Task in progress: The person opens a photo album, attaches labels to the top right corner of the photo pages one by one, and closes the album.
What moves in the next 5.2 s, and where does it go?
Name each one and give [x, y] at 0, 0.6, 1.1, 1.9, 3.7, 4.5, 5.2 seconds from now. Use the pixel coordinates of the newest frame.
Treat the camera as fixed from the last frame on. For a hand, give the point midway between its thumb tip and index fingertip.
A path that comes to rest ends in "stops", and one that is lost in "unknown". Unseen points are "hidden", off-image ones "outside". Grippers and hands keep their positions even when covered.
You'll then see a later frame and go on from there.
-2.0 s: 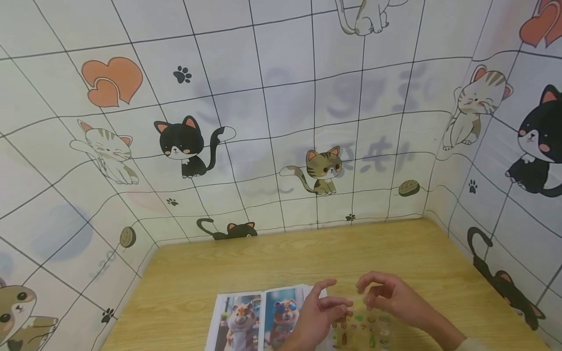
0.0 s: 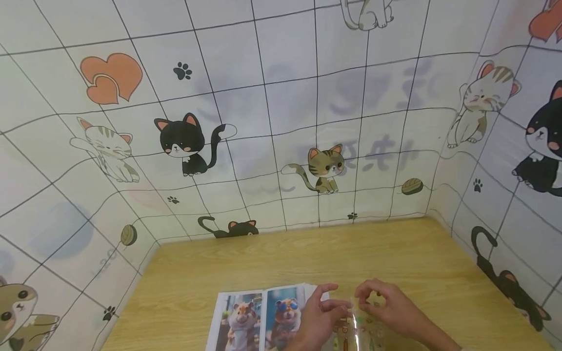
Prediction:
clear sticker sheet: [359, 329] [359, 328] [360, 328] [362, 326] [361, 316] stops
small sticker label: hidden hidden [362, 306] [366, 301] [357, 298] [342, 295] [318, 291]
left hand: [346, 298] [346, 299] [347, 298] [345, 298] [340, 294] [313, 313] [313, 326]
right hand: [362, 304] [364, 305] [366, 307] [369, 303] [361, 298] [345, 295] [322, 289]

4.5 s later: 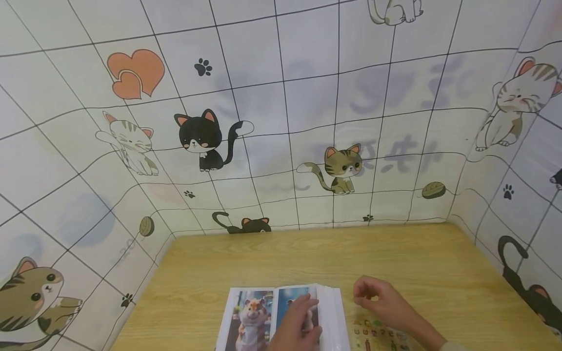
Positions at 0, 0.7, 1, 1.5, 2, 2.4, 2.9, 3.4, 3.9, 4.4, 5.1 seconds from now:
small sticker label: [355, 299] [331, 293] [320, 291] [313, 291] stops
left hand: [325, 316] [324, 328] [324, 329] [325, 329] [324, 329] [324, 328] [324, 327] [325, 328] [325, 330] [318, 317] [222, 275]
right hand: [358, 299] [334, 292] [325, 290] [318, 289] [317, 289] [318, 290] [319, 290] [321, 289] [316, 289] [319, 283] [425, 247]

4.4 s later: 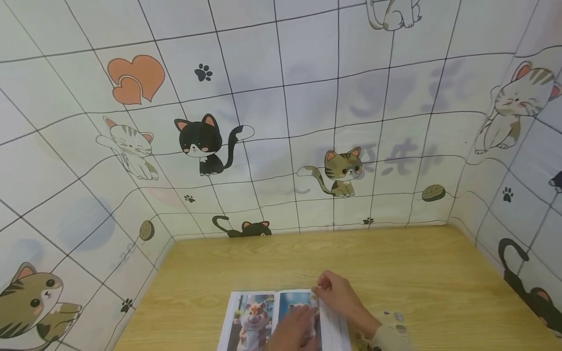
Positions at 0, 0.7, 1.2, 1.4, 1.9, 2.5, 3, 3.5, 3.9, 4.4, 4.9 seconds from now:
white photo album: [279, 322] [279, 322] [279, 322] [278, 323] [278, 324] [279, 324] [281, 324] [287, 321] [305, 320] [308, 319] [310, 320]
left hand: [319, 321] [223, 279] [242, 296] [243, 297] [241, 300] [239, 289] [240, 279] [254, 271] [277, 268] [303, 272] [317, 282]
right hand: [320, 287] [426, 250] [402, 276] [386, 285] [347, 317] stops

